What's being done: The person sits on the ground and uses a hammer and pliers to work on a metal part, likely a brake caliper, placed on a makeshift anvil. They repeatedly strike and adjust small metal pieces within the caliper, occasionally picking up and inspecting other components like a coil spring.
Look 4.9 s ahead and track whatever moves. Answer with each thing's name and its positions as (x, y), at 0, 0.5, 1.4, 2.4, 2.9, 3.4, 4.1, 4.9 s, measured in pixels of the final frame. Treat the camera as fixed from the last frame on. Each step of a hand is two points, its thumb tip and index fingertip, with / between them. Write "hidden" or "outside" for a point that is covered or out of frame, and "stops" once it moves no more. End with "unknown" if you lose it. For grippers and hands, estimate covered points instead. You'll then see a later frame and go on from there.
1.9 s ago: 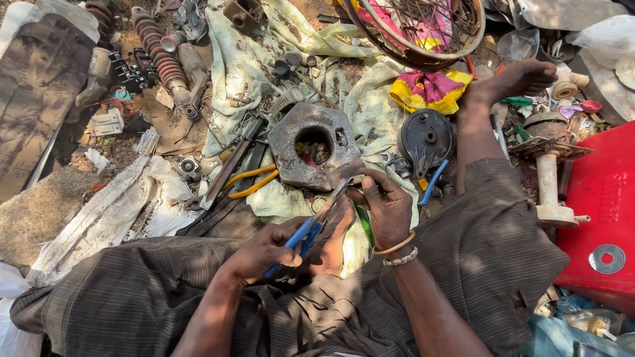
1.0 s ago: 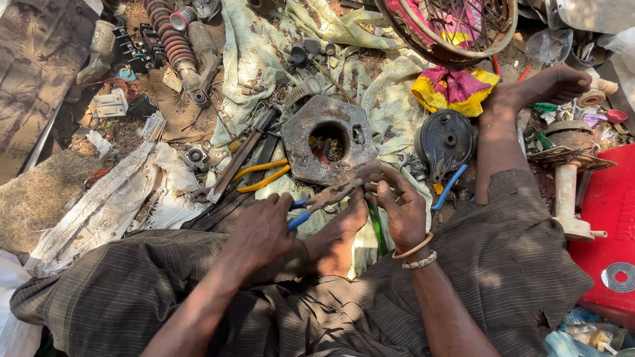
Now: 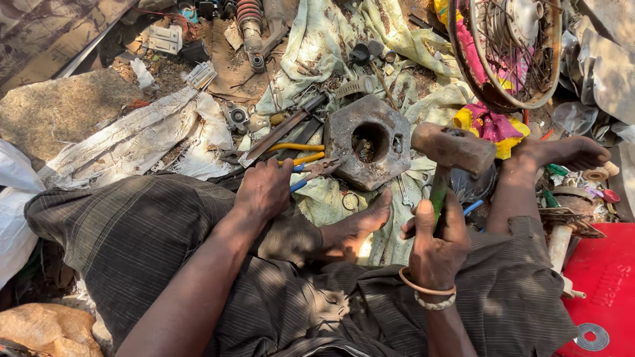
blue-handled pliers: (303, 176) (302, 175) (311, 180) (310, 183) (307, 185) (306, 188) (308, 184) (330, 210)
green-handled hammer: (440, 186) (518, 150) (376, 186) (596, 209) (616, 205) (545, 162) (385, 218) (382, 234)
small metal piece: (342, 161) (341, 162) (346, 167) (345, 172) (342, 173) (342, 177) (346, 168) (388, 193)
left hand: (284, 181)/(280, 168) (284, 184)/(282, 169) (294, 183)/(290, 175) (292, 185)/(288, 174) (288, 190)/(283, 181) (292, 188)/(285, 183) (289, 190)/(288, 187) (318, 221)/(328, 217)
right hand: (419, 211)/(426, 195) (473, 195)/(482, 175) (374, 203)/(378, 196) (517, 199)/(540, 172) (583, 211)/(569, 193) (509, 212)/(492, 210) (389, 221)/(379, 236) (393, 199)/(389, 188)

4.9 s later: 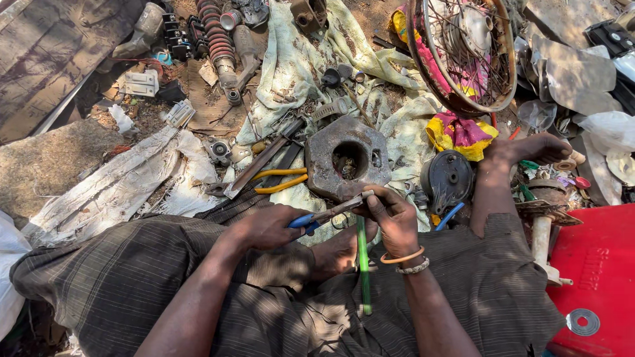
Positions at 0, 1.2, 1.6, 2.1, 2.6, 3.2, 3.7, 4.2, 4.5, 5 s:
blue-handled pliers: (313, 219) (311, 211) (313, 206) (310, 202) (302, 200) (291, 194) (288, 193) (282, 201) (290, 189) (292, 191)
green-handled hammer: (361, 234) (361, 234) (361, 234) (361, 234) (361, 234) (347, 228) (375, 193) (379, 216) (333, 259) (335, 271)
small metal piece: (365, 195) (365, 195) (361, 194) (358, 196) (348, 192) (327, 179) (323, 175) hidden hidden hidden
left hand: (302, 231)/(311, 226) (305, 224)/(303, 205) (293, 217)/(294, 200) (299, 207)/(308, 177) (280, 200)/(281, 193) (276, 202)/(272, 189) (275, 194)/(271, 188) (270, 209)/(266, 194) (279, 204)/(279, 194) (285, 201)/(282, 193)
right hand: (371, 201)/(366, 191) (369, 199)/(364, 184) (363, 200)/(358, 183) (366, 196)/(362, 191) (365, 196)/(367, 184) (338, 233)/(342, 240) (363, 207)/(370, 190) (376, 235)/(373, 223) (335, 265)/(335, 275) (430, 134)/(423, 119)

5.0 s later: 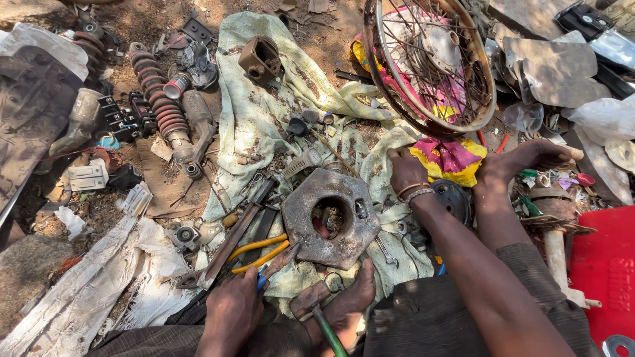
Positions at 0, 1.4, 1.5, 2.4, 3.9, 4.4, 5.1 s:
blue-handled pliers: (264, 275) (301, 306) (300, 306) (294, 299) (282, 298) (287, 295) (287, 292)
small metal piece: hidden (358, 287) (356, 286) (355, 275) (352, 274) (350, 274) (342, 272)
left hand: (258, 289)/(252, 280) (306, 321)/(298, 282) (303, 319)/(296, 281) (293, 307)/(281, 297) (274, 301)/(275, 291) (274, 296)/(277, 274) (273, 303)/(278, 282)
right hand: (401, 170)/(391, 155) (372, 290)/(371, 277) (370, 288)/(370, 274) (365, 281)/(364, 270) (366, 282)/(363, 271) (358, 279)/(359, 267) (352, 276)/(353, 265)

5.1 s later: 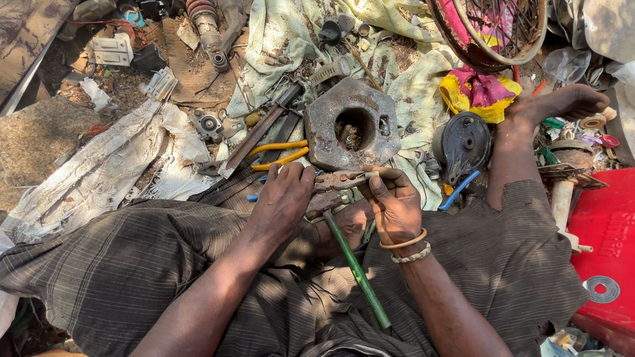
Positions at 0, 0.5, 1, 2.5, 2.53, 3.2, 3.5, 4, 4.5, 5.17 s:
blue-handled pliers: (315, 183) (314, 188) (313, 186) (275, 172) (275, 172) (278, 172) (282, 171) (280, 175) (264, 186) (254, 208)
green-handled hammer: (345, 248) (345, 248) (345, 248) (351, 184) (348, 184) (413, 162) (355, 187) (367, 181) (389, 223) (347, 247)
small metal piece: (369, 176) (365, 171) (362, 173) (319, 156) (320, 156) (323, 156) (323, 158) (325, 160) hidden hidden
left hand: (301, 191)/(308, 173) (310, 199)/(303, 182) (302, 193)/(300, 182) (270, 183)/(265, 181) (271, 183)/(265, 180) (269, 184)/(266, 183) (271, 186)/(267, 182) (273, 187)/(269, 182) (264, 186)/(261, 180) (356, 147)/(354, 145)
right hand: (377, 182)/(380, 173) (372, 177)/(373, 170) (370, 176)/(370, 170) (349, 197)/(359, 178) (351, 197)/(360, 178) (407, 198)/(415, 174) (359, 201)/(359, 193) (365, 196)/(376, 172) (387, 240)/(377, 231) (338, 261)/(345, 276)

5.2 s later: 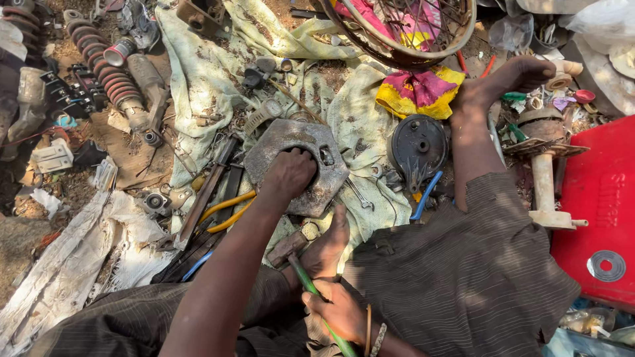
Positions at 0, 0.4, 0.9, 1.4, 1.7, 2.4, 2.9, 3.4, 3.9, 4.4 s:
green-handled hammer: (307, 281) (307, 282) (309, 282) (310, 285) (306, 285) (319, 261) (324, 246) (313, 221) (327, 214) (321, 224)
small metal piece: hidden hidden hidden (299, 175) (262, 209) (269, 205) stops
left hand: (303, 173)/(301, 171) (300, 171)/(296, 175) (304, 171)/(301, 175) (289, 179)/(294, 172) (263, 212)/(262, 201) (268, 209)/(267, 200) (272, 210)/(264, 192) (270, 211)/(254, 179) stops
right hand: (304, 296)/(315, 308) (306, 296)/(316, 307) (307, 298)/(320, 310) (303, 297)/(317, 306) (304, 299)/(305, 305) (318, 272)/(312, 271) (324, 259)/(319, 254) (310, 235)/(318, 213) (324, 239)/(326, 221) (322, 238)/(325, 221)

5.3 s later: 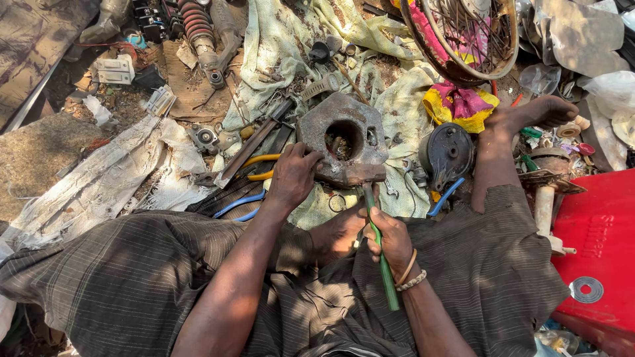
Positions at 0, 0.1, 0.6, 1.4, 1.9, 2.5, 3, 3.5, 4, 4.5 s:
green-handled hammer: (373, 213) (371, 214) (372, 213) (374, 212) (359, 219) stops
small metal piece: (322, 163) (321, 163) (321, 159) (319, 156) (313, 153) hidden hidden hidden hidden hidden
left hand: (321, 165)/(321, 156) (320, 163)/(320, 156) (320, 161)/(319, 152) (319, 149)/(316, 148) (311, 141)/(318, 151) (317, 184)/(305, 153) (185, 251)/(223, 241) outside (228, 226)/(227, 216) (320, 168)/(324, 157)
right hand: (374, 208)/(358, 215) (375, 209)/(360, 216) (367, 212)/(358, 216) (365, 210)/(361, 217) (370, 196)/(377, 193) (327, 209)/(318, 204) (304, 184)/(303, 162) (353, 207)/(353, 198) (368, 192)/(370, 184) (342, 169)/(335, 163)

